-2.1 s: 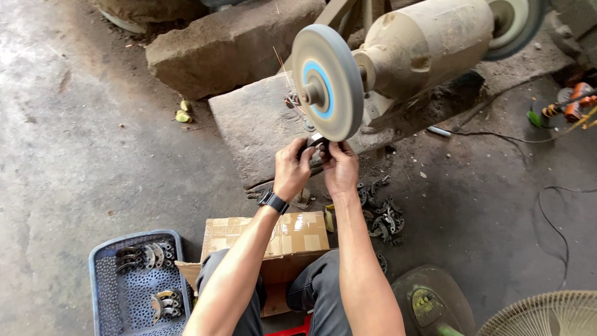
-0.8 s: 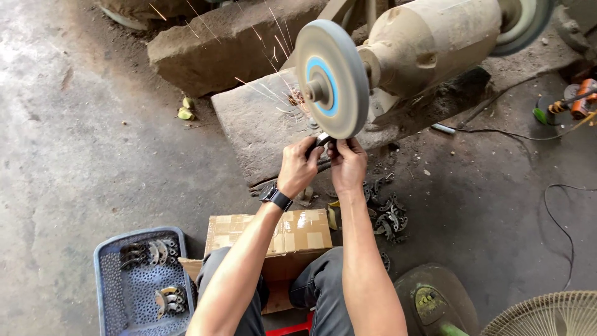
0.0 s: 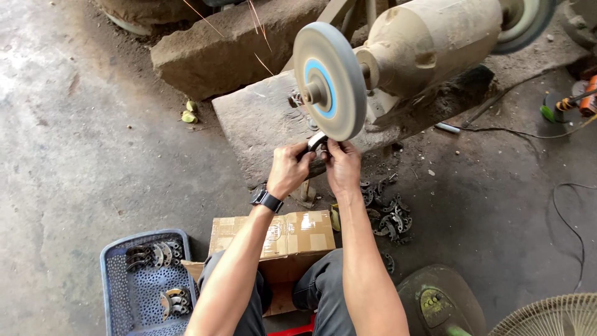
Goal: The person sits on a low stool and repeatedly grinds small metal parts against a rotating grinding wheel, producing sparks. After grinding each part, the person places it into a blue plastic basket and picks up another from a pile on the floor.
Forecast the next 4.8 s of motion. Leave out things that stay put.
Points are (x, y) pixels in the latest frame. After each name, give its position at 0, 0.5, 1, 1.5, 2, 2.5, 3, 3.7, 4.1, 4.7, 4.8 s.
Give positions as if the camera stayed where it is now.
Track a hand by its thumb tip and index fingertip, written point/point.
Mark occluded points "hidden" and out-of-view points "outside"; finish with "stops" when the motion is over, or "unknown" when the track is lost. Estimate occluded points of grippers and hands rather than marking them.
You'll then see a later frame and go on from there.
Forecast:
curved metal brake shoe: (316, 140) (308, 137) (315, 135) (313, 138) (309, 136) (313, 135) (303, 138) (307, 135) (306, 135) (319, 144) (318, 142)
left hand: (311, 153)/(310, 149) (302, 150)/(301, 144) (307, 147)/(307, 137) (304, 152)/(303, 144) (302, 150)/(301, 142) (303, 147)/(301, 140) (288, 149)/(288, 137) (299, 148)/(297, 139) (298, 147)/(296, 138) (316, 158)/(312, 157) (315, 158)/(309, 158)
right hand: (332, 138)/(329, 134) (323, 137)/(320, 135) (330, 136)/(327, 131) (328, 140)/(324, 134) (324, 137)/(321, 134) (326, 138)/(323, 134) (315, 142)/(310, 136) (322, 137)/(318, 134) (322, 137)/(319, 132) (336, 139)/(332, 133) (334, 139)/(330, 133)

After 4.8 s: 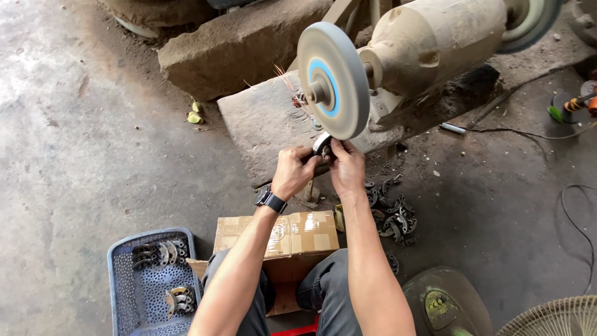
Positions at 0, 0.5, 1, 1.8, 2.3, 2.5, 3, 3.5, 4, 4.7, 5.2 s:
curved metal brake shoe: (321, 142) (315, 137) (306, 136) (311, 135) (315, 135) (317, 130) (312, 134) (311, 134) (307, 134) (321, 138) (320, 138)
left hand: (318, 157)/(312, 158) (308, 153)/(305, 151) (292, 149)/(291, 140) (301, 146)/(301, 140) (309, 144)/(307, 138) (302, 143)/(302, 134) (301, 147)/(301, 140) (301, 145)/(300, 138) (297, 146)/(296, 136) (312, 148)/(310, 140) (315, 151)/(313, 147)
right hand: (336, 139)/(333, 133) (329, 138)/(325, 134) (320, 138)/(317, 133) (326, 138)/(325, 133) (333, 138)/(333, 132) (330, 135)/(327, 131) (325, 138)/(322, 133) (325, 137)/(323, 132) (324, 139)/(321, 133) (337, 142)/(334, 137) (337, 137)/(336, 129)

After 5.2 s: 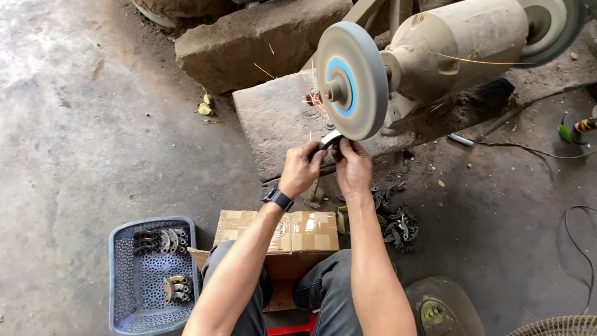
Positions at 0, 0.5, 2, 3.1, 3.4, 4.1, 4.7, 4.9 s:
curved metal brake shoe: (329, 139) (337, 140) (337, 142) (295, 179) (286, 198) (166, 225) (206, 223) (205, 223)
left hand: (324, 152)/(322, 147) (328, 141)/(325, 141) (322, 144)/(326, 131) (290, 214)/(292, 195) (281, 234)/(281, 215) (162, 244)/(154, 237) (200, 239)/(200, 234) (204, 237)/(198, 234)
right hand: (347, 139)/(345, 131) (349, 148)/(345, 144) (350, 147)/(348, 140) (303, 172)/(295, 170) (291, 194)/(284, 191) (165, 236)/(168, 226) (158, 239)/(162, 229) (157, 239)/(160, 228)

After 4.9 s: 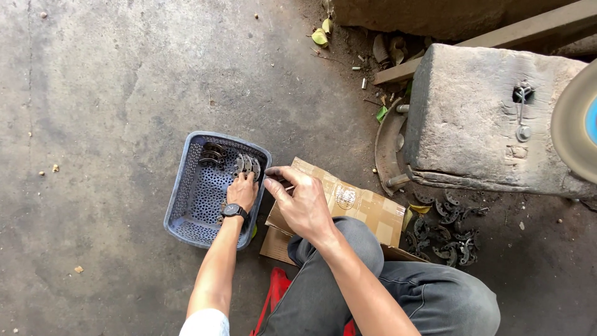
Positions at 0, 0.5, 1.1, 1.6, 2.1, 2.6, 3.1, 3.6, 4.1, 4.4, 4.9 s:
curved metal brake shoe: (255, 168) (252, 167) hidden hidden hidden hidden (247, 188) stops
curved metal brake shoe: hidden hidden hidden hidden hidden (493, 220) (481, 168) (472, 155) (479, 154) (481, 164) (488, 166)
left hand: (256, 183)/(251, 178) (251, 180)/(245, 178) (405, 199)/(408, 184) (516, 261)/(524, 244) (479, 257)/(479, 247) (506, 243)/(518, 222) (466, 175)/(470, 161) (471, 160)/(470, 149) (479, 161)/(474, 151) (482, 166)/(478, 157) (490, 169)/(485, 161)
right hand: (268, 181)/(270, 170) (269, 180)/(269, 168) (413, 191)/(413, 186) (460, 201)/(460, 204) (416, 199)/(421, 198) (497, 225)/(499, 212) (482, 177)/(480, 167) (483, 168)/(480, 160) (490, 166)/(488, 155) (497, 172)/(493, 161) (510, 174)/(505, 161)

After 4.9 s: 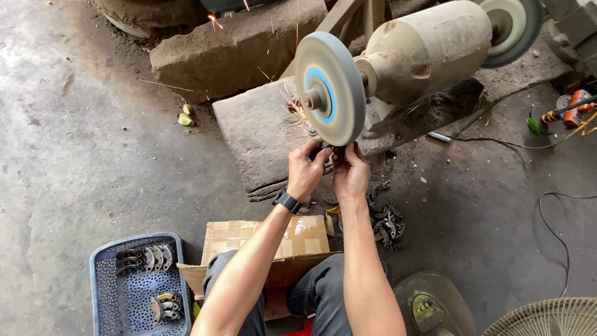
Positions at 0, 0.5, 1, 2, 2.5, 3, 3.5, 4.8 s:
curved metal brake shoe: (332, 147) (332, 147) (329, 147) (312, 143) (318, 142) (323, 144) (321, 144) (309, 141)
left hand: (327, 150)/(323, 145) (328, 149)/(325, 144) (327, 150)/(324, 144) (305, 153)/(302, 147) (312, 152)/(308, 146) (320, 149)/(316, 144) (313, 156)/(311, 150) (300, 157)/(299, 155)
right hand: (353, 144)/(347, 136) (351, 144)/(348, 135) (348, 144)/(346, 134) (327, 143)/(324, 136) (333, 144)/(330, 137) (341, 145)/(337, 137) (335, 144)/(332, 141) (320, 142)/(318, 140)

